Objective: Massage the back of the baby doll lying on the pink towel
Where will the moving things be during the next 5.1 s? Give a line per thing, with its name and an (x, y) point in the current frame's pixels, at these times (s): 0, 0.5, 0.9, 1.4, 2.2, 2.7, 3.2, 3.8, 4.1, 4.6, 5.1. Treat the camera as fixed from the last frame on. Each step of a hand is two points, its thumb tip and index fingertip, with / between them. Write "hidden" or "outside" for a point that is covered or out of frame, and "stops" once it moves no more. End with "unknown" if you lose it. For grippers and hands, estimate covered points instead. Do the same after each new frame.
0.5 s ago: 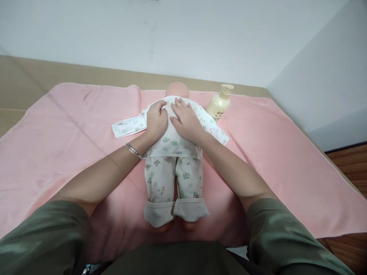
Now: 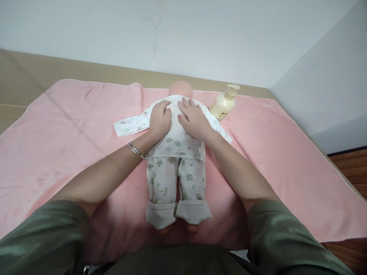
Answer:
left hand: (168, 110)/(171, 102) (165, 110)/(171, 103) (169, 110)/(175, 102) (173, 106)/(173, 104) (176, 112)/(177, 108) (174, 109)/(177, 109) (179, 113)/(181, 109) (176, 112)/(180, 113) (173, 107)/(175, 111) (175, 110)/(177, 101) (175, 109)/(176, 101)
right hand: (180, 116)/(178, 103) (176, 119)/(170, 110) (174, 124)/(171, 110) (178, 116)/(185, 104) (183, 109)/(181, 110) (181, 113)/(179, 111) (183, 107)/(183, 106) (181, 110)/(187, 100) (179, 115)/(180, 104) (179, 114)/(184, 103) (184, 108)/(185, 99)

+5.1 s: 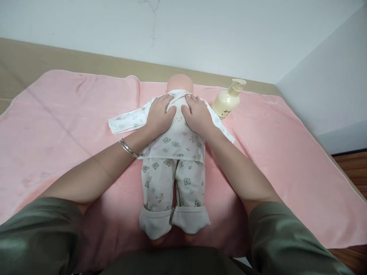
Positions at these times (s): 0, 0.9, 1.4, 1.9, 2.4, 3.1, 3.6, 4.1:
left hand: (173, 106)/(175, 97) (175, 108)/(177, 112) (172, 108)/(170, 116) (171, 106)/(175, 102) (168, 101)/(174, 99) (167, 101)/(174, 100) (151, 117)/(155, 100) unknown
right hand: (183, 104)/(185, 95) (181, 106)/(184, 95) (178, 108)/(181, 95) (176, 113)/(178, 100) (175, 111)/(173, 97) (176, 113)/(175, 96) (173, 113)/(172, 99) (169, 109)/(172, 103)

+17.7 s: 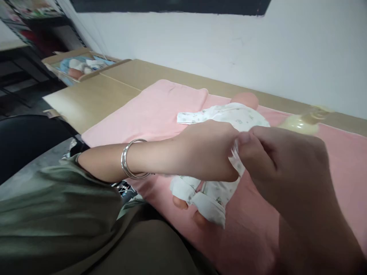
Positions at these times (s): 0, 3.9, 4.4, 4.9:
clear plastic water bottle: (236, 163) hidden (86, 176) hidden
right hand: (242, 134)/(270, 161) (194, 157)/(190, 155) stops

